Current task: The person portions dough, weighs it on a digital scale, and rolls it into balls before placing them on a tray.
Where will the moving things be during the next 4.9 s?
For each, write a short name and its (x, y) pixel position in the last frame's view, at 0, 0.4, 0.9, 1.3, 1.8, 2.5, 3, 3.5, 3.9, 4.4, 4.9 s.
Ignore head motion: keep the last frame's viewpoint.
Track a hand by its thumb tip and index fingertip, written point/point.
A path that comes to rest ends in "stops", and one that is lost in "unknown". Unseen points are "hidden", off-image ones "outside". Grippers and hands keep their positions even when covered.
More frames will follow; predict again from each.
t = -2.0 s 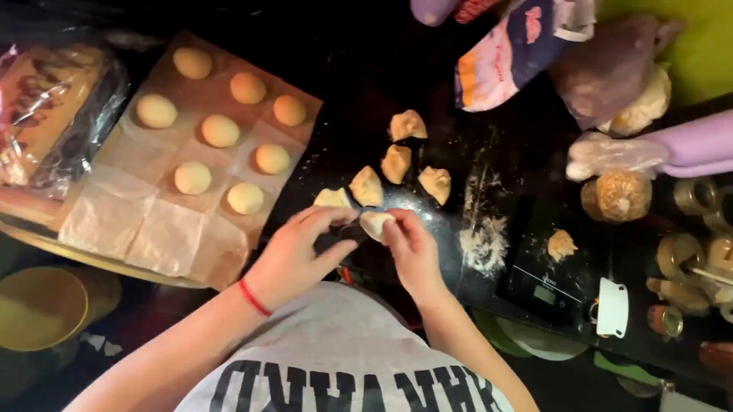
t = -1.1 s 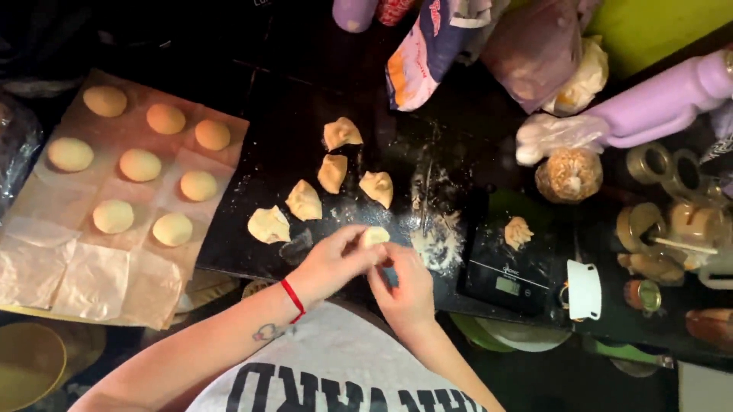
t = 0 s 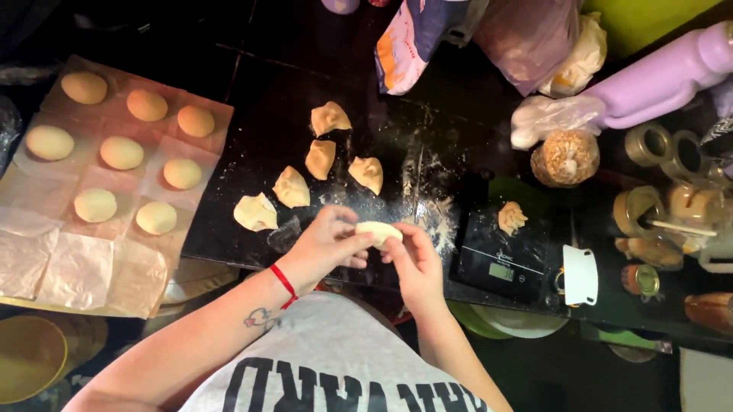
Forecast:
pale dough piece: (378, 233) (362, 236) (360, 242) (384, 237) (364, 241) (374, 239) (390, 237) (370, 240) (369, 246) (369, 248) (377, 252)
left hand: (373, 233)/(357, 217) (371, 238)/(372, 223) (364, 233)/(376, 222) (373, 233)/(361, 224) (366, 235)/(383, 222) (387, 238)/(394, 232) (383, 235)/(370, 223) (372, 233)/(387, 223) (380, 228)/(387, 229) (374, 225)/(385, 229) (384, 222)/(400, 233)
right hand: (393, 241)/(391, 227) (365, 257)/(388, 231) (358, 265)/(375, 236) (400, 246)/(400, 234) (361, 271)/(380, 242) (378, 255)/(392, 240) (403, 249)/(411, 232) (364, 269)/(387, 235) (373, 259)/(389, 239) (379, 261)/(391, 244) (384, 263)/(389, 244)

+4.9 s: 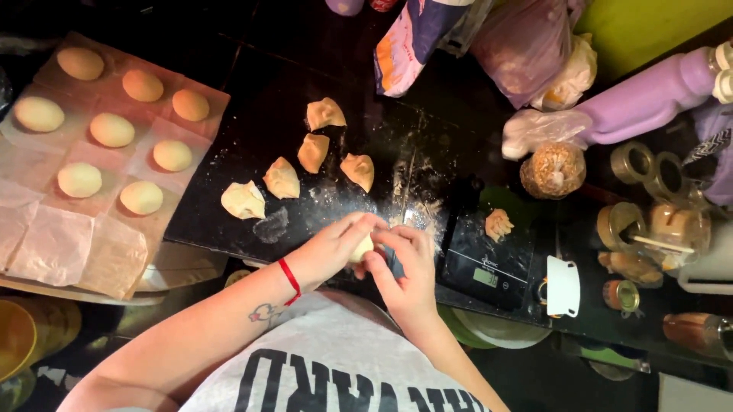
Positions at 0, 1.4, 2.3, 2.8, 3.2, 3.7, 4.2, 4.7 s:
pale dough piece: (362, 246) (367, 248) (353, 238) (342, 245) (349, 235) (338, 244) hidden hidden
left hand: (371, 216)/(386, 230) (289, 236)/(308, 178) (172, 268)/(217, 230) (166, 266)/(211, 237) (162, 267)/(208, 245) (164, 269)/(210, 253) (157, 281)/(197, 262) (157, 284)/(199, 269)
right hand: (369, 256)/(375, 237) (362, 261)/(367, 237) (344, 243)/(352, 219) (330, 253)/(332, 227) (346, 241)/(349, 216) (328, 257)/(326, 237) (296, 269)/(289, 248) (303, 254)/(298, 230)

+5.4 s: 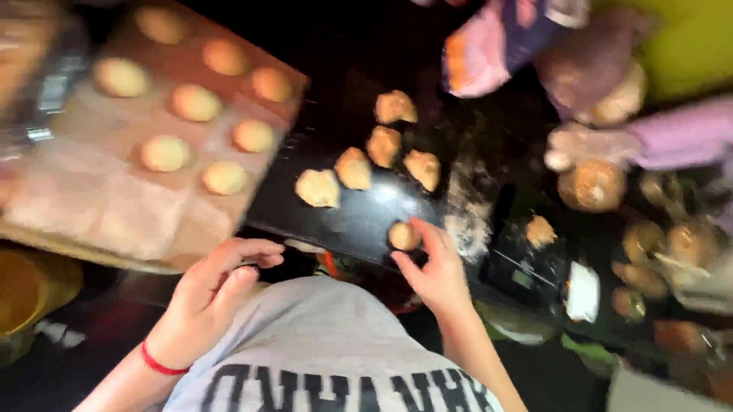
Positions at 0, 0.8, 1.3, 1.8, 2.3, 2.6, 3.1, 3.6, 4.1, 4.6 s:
pale dough piece: (403, 236) (208, 232) (202, 237) stops
pale dough piece: (317, 188) (317, 188) (317, 188) (321, 187) (379, 211) (410, 218) (453, 212) (451, 212) (465, 216) (449, 221)
left hand: (252, 267)/(275, 250) (161, 285)/(143, 257) (166, 284)/(145, 255) (206, 274)/(193, 249) (377, 224)/(372, 178) (419, 210)/(417, 206) (467, 237)/(456, 207) (469, 217)/(462, 207) (465, 223)/(444, 201) (452, 216)/(455, 204)
right hand: (396, 254)/(411, 222) (205, 255)/(181, 226) (216, 259)/(170, 229) (319, 210)/(318, 182) (396, 203)/(388, 192) (415, 235)/(427, 207) (463, 230)/(465, 219) (467, 227)/(468, 220) (480, 228)/(485, 214) (451, 247)/(485, 222)

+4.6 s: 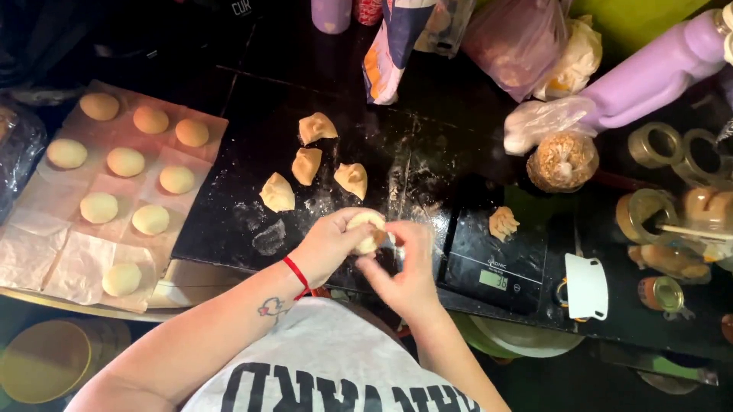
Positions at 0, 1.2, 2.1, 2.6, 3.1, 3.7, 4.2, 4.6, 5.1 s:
pale dough piece: (366, 231) (360, 234) (378, 240) (358, 240) (354, 240) (349, 256) (338, 249) (321, 253) (356, 252)
left hand: (369, 225)/(376, 212) (368, 228)/(371, 214) (373, 241)/(360, 221) (365, 231)/(377, 220) (362, 221)/(375, 226) (368, 226)/(383, 234) (345, 221)/(365, 236) (347, 266)/(345, 194) (279, 251)/(302, 189)
right hand: (362, 257)/(388, 224) (374, 243)/(387, 230) (394, 242)/(391, 230) (355, 262)/(385, 232) (358, 257)/(374, 232) (359, 259)/(363, 241) (344, 256)/(337, 233) (353, 254)/(328, 265) (361, 268)/(377, 238)

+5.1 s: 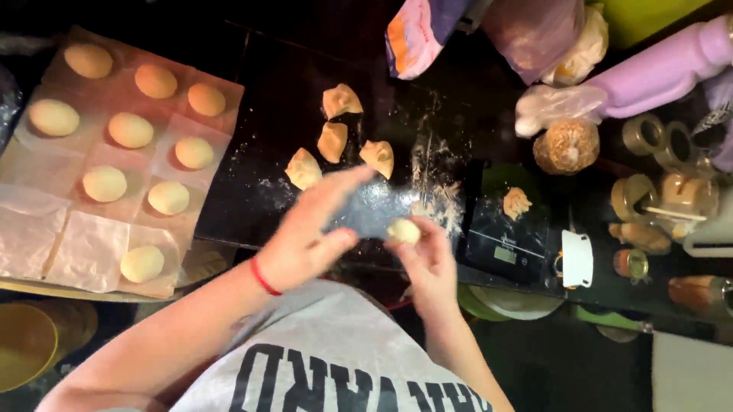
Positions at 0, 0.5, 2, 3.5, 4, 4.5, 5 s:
pale dough piece: (403, 232) hidden (333, 231) (278, 216) (282, 207) (204, 202) (82, 247)
left hand: (358, 236)/(370, 171) (256, 260)/(282, 214) (97, 295)/(147, 252) (12, 335)/(71, 295) outside/(54, 298) outside outside
right hand: (401, 247)/(416, 218) (376, 216)/(380, 194) (325, 241)/(327, 210) (269, 235)/(259, 203) (282, 230)/(280, 190) (197, 217)/(187, 190) (89, 263)/(46, 242)

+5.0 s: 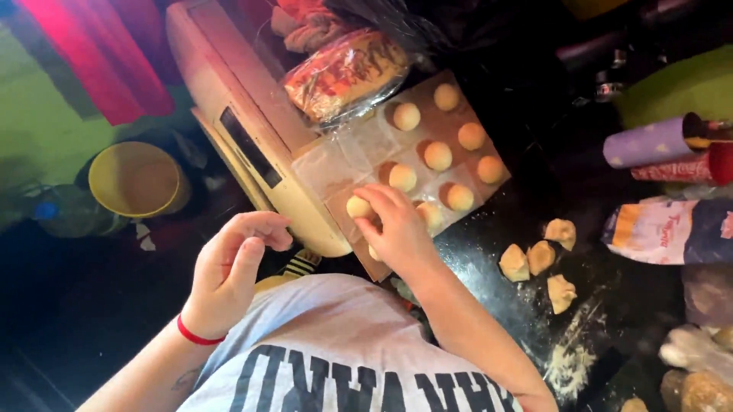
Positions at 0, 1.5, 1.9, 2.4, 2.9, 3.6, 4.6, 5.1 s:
pale dough piece: (514, 263) (520, 316) (531, 337) (532, 342) (530, 350) (528, 345) (545, 355) (539, 356)
left hand: (253, 234)/(284, 228) (543, 321)/(540, 315) (545, 337)/(549, 334) (554, 347)/(566, 343) (561, 340)/(553, 332) (552, 356)/(552, 347) (573, 374)/(558, 350) (569, 375)/(584, 357)
right hand: (357, 222)/(356, 193) (547, 345)/(553, 328) (545, 367)/(562, 353) (540, 369)/(575, 364) (557, 373)/(579, 358) (557, 377)/(583, 367) (565, 386)/(575, 373) (546, 382)/(577, 378)

